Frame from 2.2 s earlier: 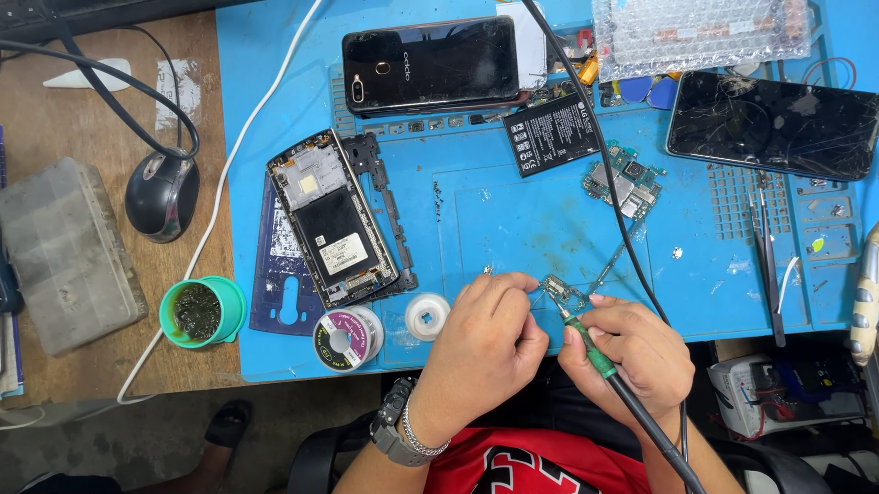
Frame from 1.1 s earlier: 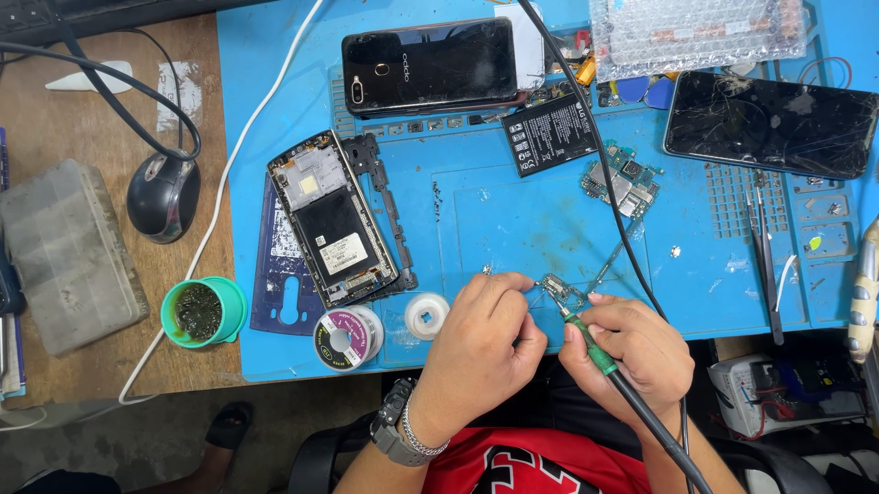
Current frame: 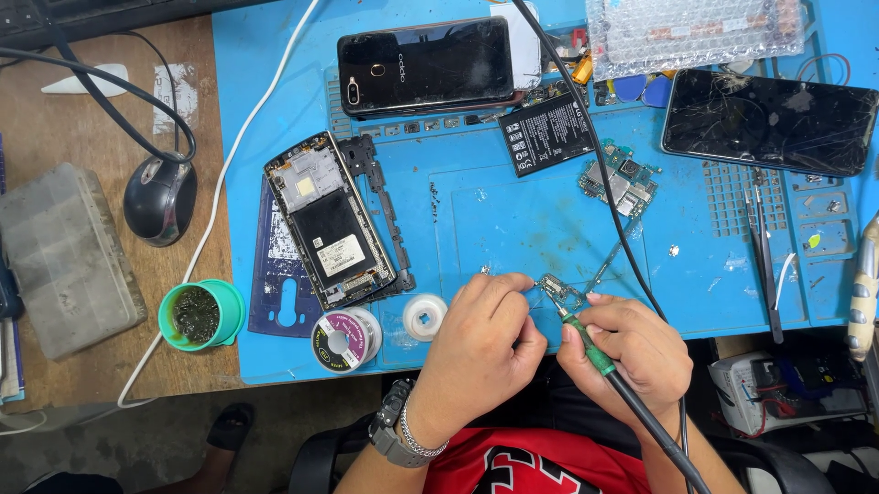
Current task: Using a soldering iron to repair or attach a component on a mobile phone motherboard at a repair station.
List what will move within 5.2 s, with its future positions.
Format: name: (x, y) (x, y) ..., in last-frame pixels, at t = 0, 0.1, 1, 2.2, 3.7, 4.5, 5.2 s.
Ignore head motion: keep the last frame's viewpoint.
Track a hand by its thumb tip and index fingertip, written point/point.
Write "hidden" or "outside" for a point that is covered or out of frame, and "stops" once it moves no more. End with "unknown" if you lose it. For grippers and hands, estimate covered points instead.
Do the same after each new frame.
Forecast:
right hand: (563, 325)/(591, 343) (566, 326)/(593, 344) (564, 324)/(592, 342) (580, 329)/(611, 353) (577, 329)/(608, 353) (574, 325)/(603, 348) (574, 325)/(602, 347)

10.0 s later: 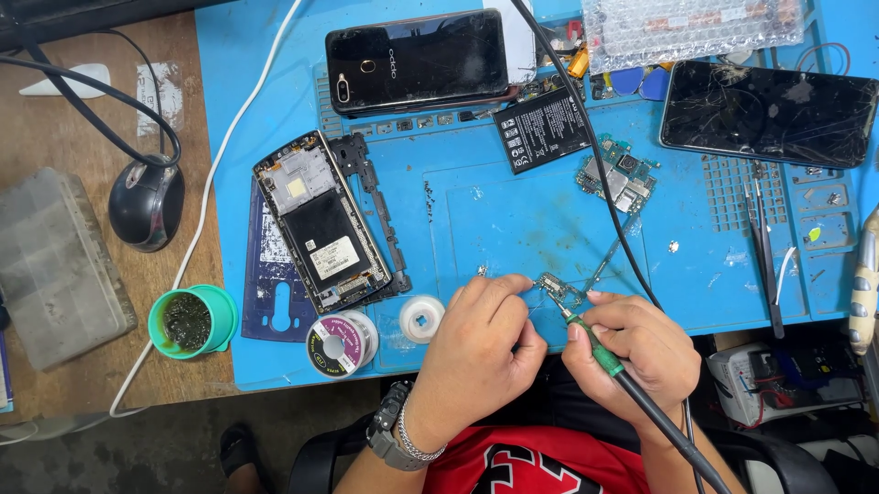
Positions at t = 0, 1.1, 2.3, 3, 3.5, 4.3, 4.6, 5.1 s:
left hand: (524, 322)/(515, 332) (522, 321)/(515, 332) (533, 331)/(519, 345) (529, 359)/(526, 366) stops

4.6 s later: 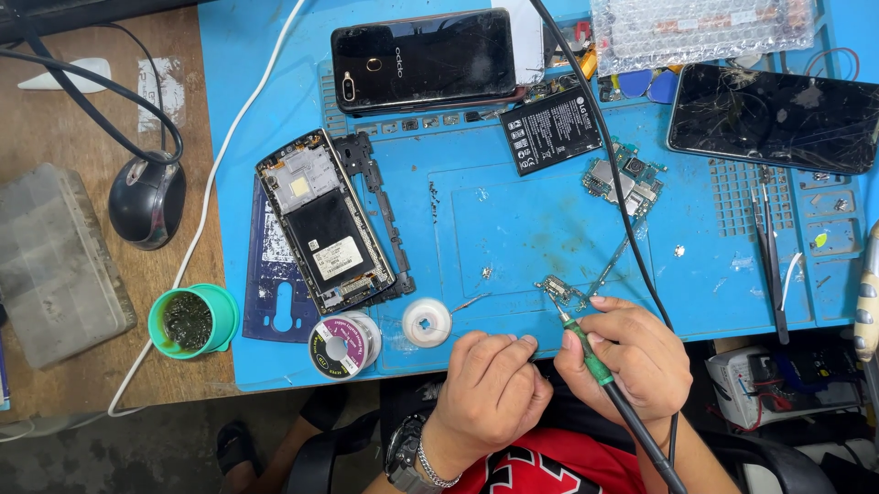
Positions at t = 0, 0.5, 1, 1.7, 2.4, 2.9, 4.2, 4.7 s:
left hand: (532, 361)/(529, 371) (535, 361)/(528, 372) (534, 362)/(528, 370) (533, 360)/(529, 370) (533, 361)/(528, 370) (535, 362)/(529, 373) (512, 333)/(526, 309) (507, 329)/(526, 305)

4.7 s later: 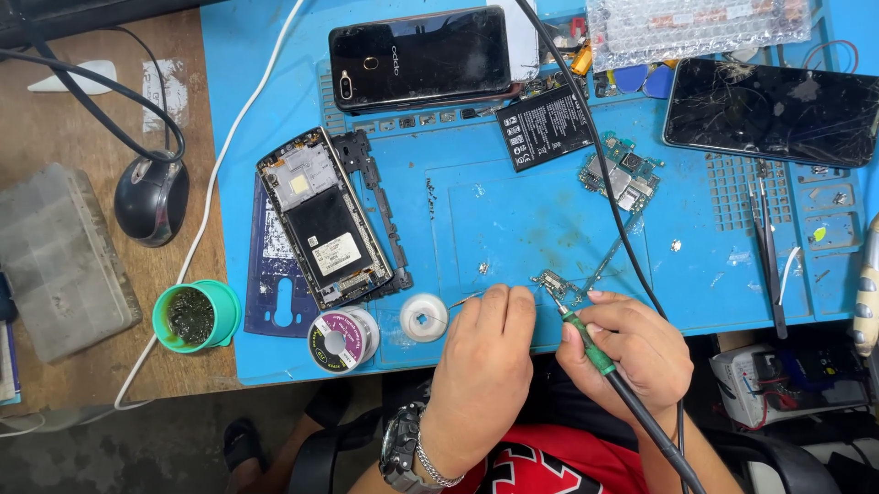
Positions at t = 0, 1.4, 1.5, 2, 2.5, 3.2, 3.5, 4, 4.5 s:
green and black soldering iron: (610, 370) (608, 370) (608, 370) (608, 370) (608, 371) (608, 371) (609, 372) (616, 375) (631, 378)
left hand: (504, 324)/(523, 300) (509, 323)/(528, 298) (509, 324)/(528, 299) (509, 323)/(527, 299) (509, 325)/(527, 298) (515, 330)/(526, 308) (510, 345)/(521, 332) (506, 347)/(522, 332) (452, 321)/(434, 287)
right hand: (564, 328)/(592, 338) (563, 327)/(591, 340) (563, 327)/(589, 339) (563, 328)/(592, 339) (563, 327)/(591, 340) (562, 326)/(591, 340) (561, 327)/(591, 341) (570, 328)/(598, 344) (584, 326)/(615, 355)

